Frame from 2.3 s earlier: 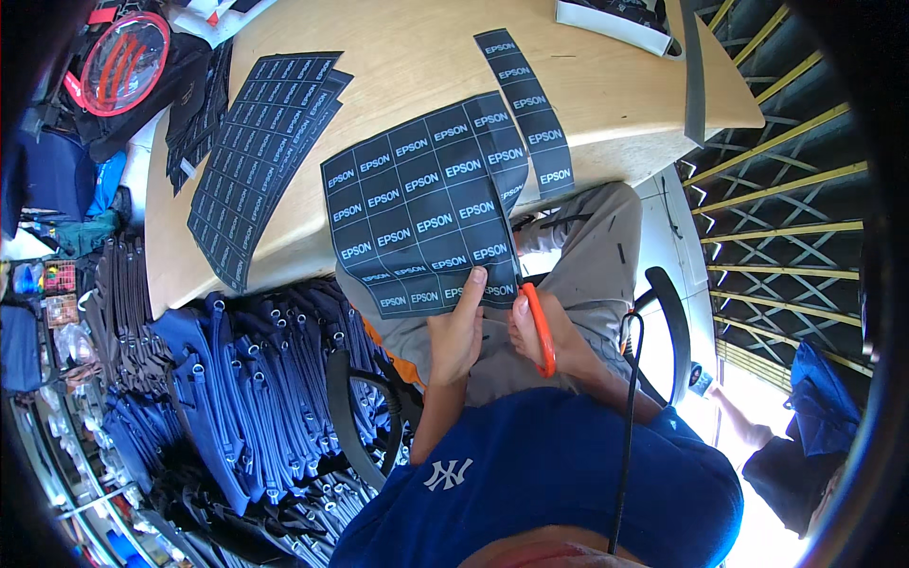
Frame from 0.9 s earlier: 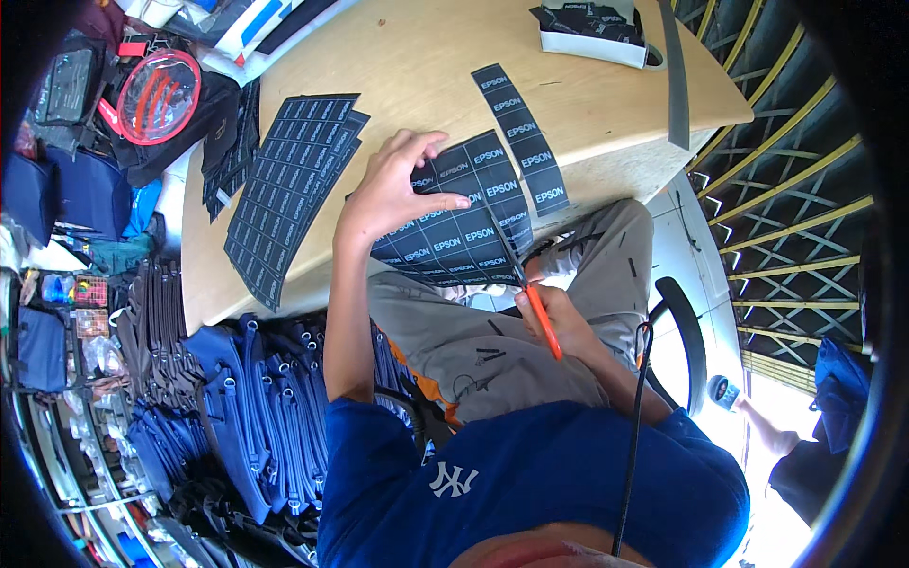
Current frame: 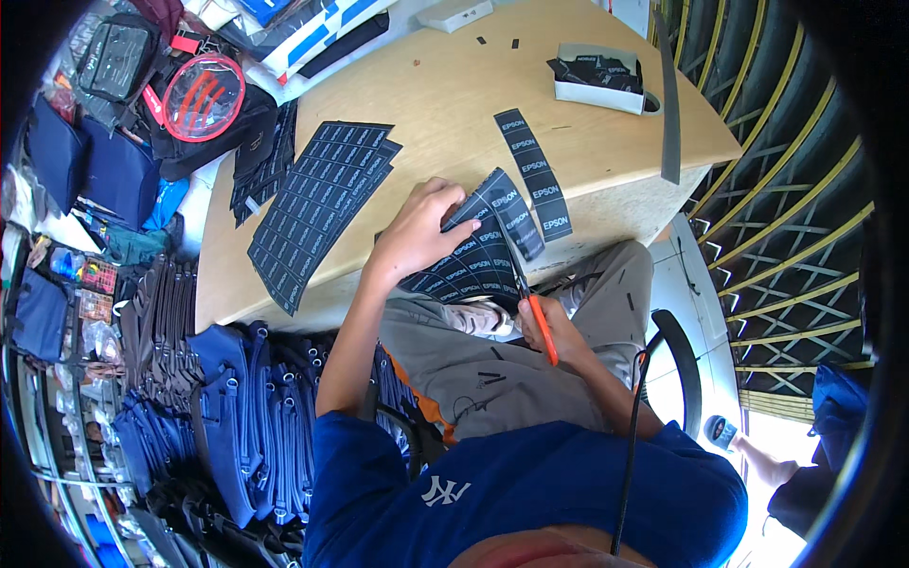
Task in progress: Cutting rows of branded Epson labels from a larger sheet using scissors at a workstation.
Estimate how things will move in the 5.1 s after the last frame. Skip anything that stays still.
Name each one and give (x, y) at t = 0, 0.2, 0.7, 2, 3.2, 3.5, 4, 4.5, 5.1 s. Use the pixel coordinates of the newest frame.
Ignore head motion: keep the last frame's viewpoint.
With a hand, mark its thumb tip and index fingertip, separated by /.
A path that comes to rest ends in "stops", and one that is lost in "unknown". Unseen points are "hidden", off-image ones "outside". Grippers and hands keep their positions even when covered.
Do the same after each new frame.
orange-handled scissors: (528, 291) (534, 288) (546, 291) (556, 302) (551, 296) (552, 294) (549, 288) (547, 285) (544, 281)
black Epson label sheet: (462, 253) (456, 239) (455, 242) (462, 295) (462, 285) (462, 274) (457, 257) stops
left hand: (471, 222)/(454, 208) (469, 220)/(454, 203) (471, 217)/(465, 222) (489, 255)/(475, 246) (495, 238)/(466, 226) (499, 223)/(489, 207) (479, 191)/(468, 197) (482, 213)/(468, 209) (489, 206)/(458, 213)
right hand: (517, 305)/(523, 325) (525, 308)/(531, 326) (542, 316)/(547, 322) (544, 319)/(563, 334) (546, 329)/(560, 324) (555, 332)/(564, 324) (552, 333)/(557, 321) (558, 320)/(547, 318) (536, 304)/(527, 306)

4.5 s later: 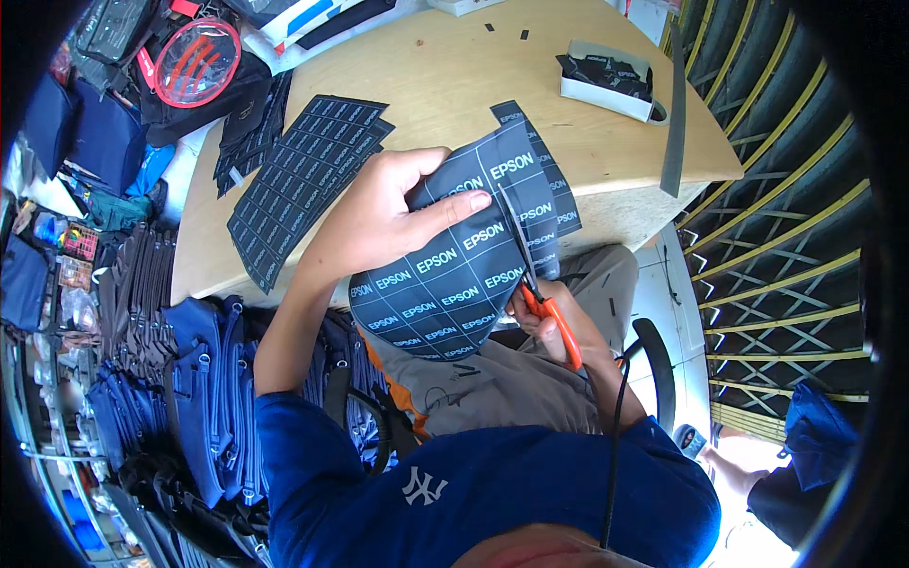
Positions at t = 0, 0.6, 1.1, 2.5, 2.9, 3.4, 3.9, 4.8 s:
orange-handled scissors: (534, 285) (532, 281) (525, 277) (522, 270) (518, 263) (501, 218) (470, 118) (504, 96)
black Epson label sheet: (447, 253) (446, 254) (438, 250) (438, 254) (433, 248) (415, 209) (390, 145) (352, 142)
black Epson label strip: hidden hidden hidden hidden hidden (499, 148) (462, 75) (469, 119)
left hand: (475, 206)/(460, 199) (484, 199)/(450, 203) (474, 193)/(437, 202) (482, 207)/(460, 210) (474, 198)/(460, 195) (468, 162)/(465, 159) (433, 78)/(432, 79) (388, 85)/(381, 86)
right hand: (544, 324)/(530, 317) (521, 304)/(510, 304) (509, 304)/(515, 309) (504, 298)/(512, 302) (519, 290)/(519, 304) (502, 232)/(502, 263) (460, 110)/(476, 174) (517, 98)/(468, 141)

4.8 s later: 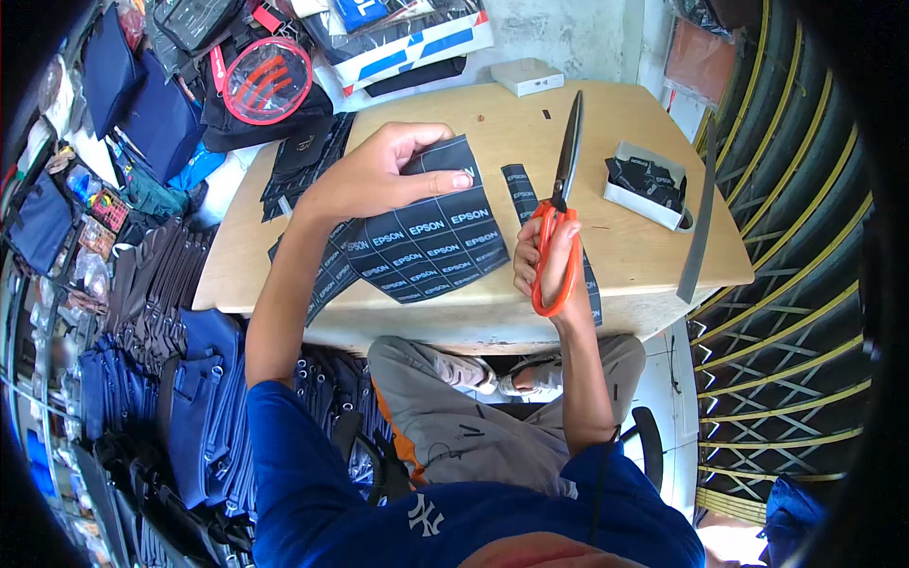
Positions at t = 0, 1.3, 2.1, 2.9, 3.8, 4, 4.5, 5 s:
orange-handled scissors: (560, 203) (546, 223) (561, 371) (536, 419) (524, 417) (523, 411) (522, 398) (524, 395)
black Epson label sheet: (426, 224) (462, 268) (461, 276) (463, 276) (468, 277) (469, 278) (473, 282) (476, 282)
left hand: (468, 182)/(459, 177) (477, 345)/(501, 343) (482, 324)/(489, 332) (483, 339)/(485, 335) (493, 340)/(494, 341) (490, 340)/(494, 342) (499, 347)/(498, 342) (500, 348)/(500, 344)
right hand: (571, 209)/(520, 237) (510, 243)/(519, 257) (542, 402)/(542, 390) (523, 441)/(521, 434) (512, 447)/(510, 437) (513, 435)/(508, 432) (519, 419)/(503, 417) (517, 413)/(506, 418)

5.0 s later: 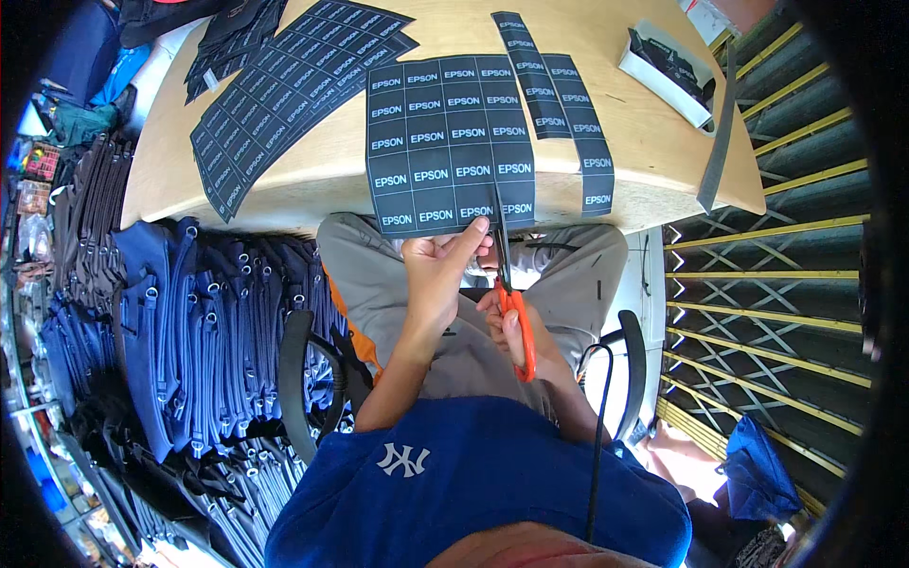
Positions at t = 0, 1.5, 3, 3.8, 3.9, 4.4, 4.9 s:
black Epson label sheet: (450, 141) (444, 137) (458, 148) (455, 148) (452, 149) (458, 167) (460, 178)
left hand: (481, 226)/(480, 220) (479, 220)/(479, 217) (489, 231)/(484, 227) (479, 225)/(480, 221) (469, 223)/(471, 217) (475, 243)/(472, 230) (481, 256)/(475, 239)
right hand: (501, 310)/(483, 312) (496, 294)/(499, 325) (505, 280)/(497, 317) (500, 279)/(497, 319) (499, 283)/(495, 321) (497, 314)/(495, 336) (507, 301)/(493, 324)

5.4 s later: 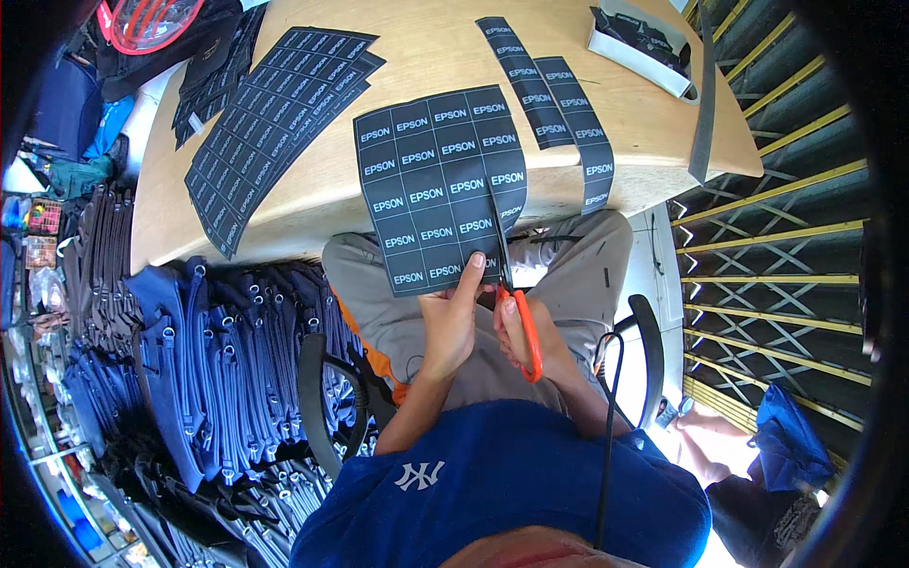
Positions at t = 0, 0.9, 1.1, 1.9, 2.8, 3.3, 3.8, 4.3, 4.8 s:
orange-handled scissors: (510, 287) (507, 285) (507, 285) (506, 284) (507, 285) (505, 285) (506, 286) (505, 293) (507, 309)
black Epson label sheet: (443, 187) (443, 188) (444, 187) (444, 188) (445, 194) (440, 196) (436, 189) (432, 202) (404, 222)
left hand: (474, 262)/(466, 244) (475, 259)/(467, 248) (476, 258)/(469, 249) (477, 262)/(469, 252) (476, 272)/(467, 257) (475, 275)/(462, 255) (396, 289)/(408, 272) (360, 203)/(374, 193) (363, 234)/(359, 214)
right hand: (505, 298)/(500, 326) (497, 298)/(500, 334) (494, 302)/(494, 328) (501, 307)/(492, 320) (498, 300)/(490, 318) (492, 294)/(493, 326) (492, 300)/(503, 325) (497, 315)/(508, 329) (496, 340)/(515, 337)

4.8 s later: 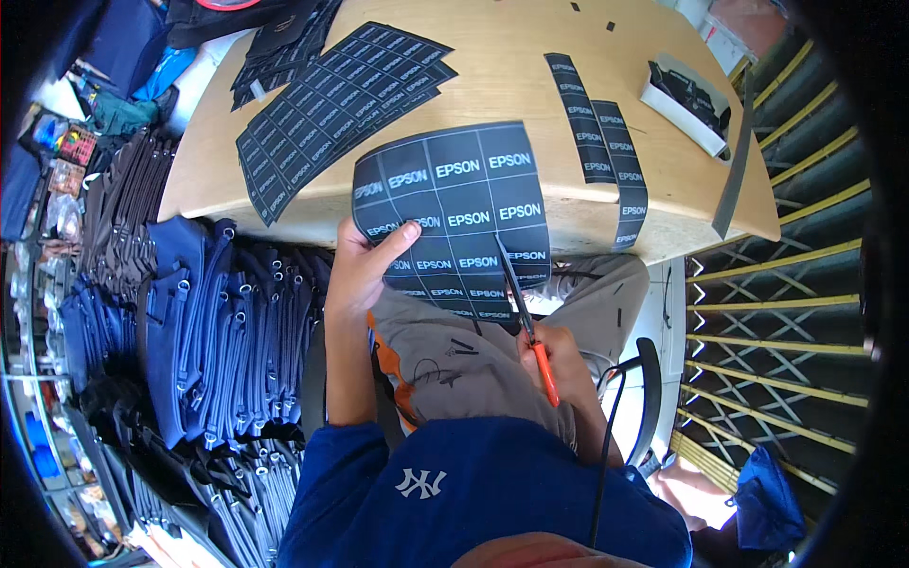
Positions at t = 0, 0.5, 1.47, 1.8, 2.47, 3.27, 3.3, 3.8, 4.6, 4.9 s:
orange-handled scissors: (528, 327) (504, 319) (523, 325) (527, 317) (522, 302) (515, 262) (516, 260) (530, 241) (532, 215) (533, 221)
black Epson label sheet: (453, 224) (390, 228) (408, 238) (417, 231) (427, 223) (430, 179) (432, 175) (457, 151) (461, 142) (463, 145)
left hand: (413, 227)/(412, 208) (346, 214)/(345, 200) (346, 224)/(345, 206) (355, 229)/(347, 207) (366, 222)/(357, 202) (380, 166)/(371, 154) (382, 161)/(374, 149) (412, 132)/(401, 119) (427, 115)/(422, 114) (429, 120)/(427, 119)
right hand: (514, 353)/(530, 355) (510, 376)/(498, 356) (548, 398)/(499, 345) (554, 390)/(507, 340) (517, 365)/(487, 291) (496, 293)/(488, 284) (496, 290)/(490, 282) (508, 261)/(507, 278) (533, 240)/(498, 250) (538, 249)/(509, 270)

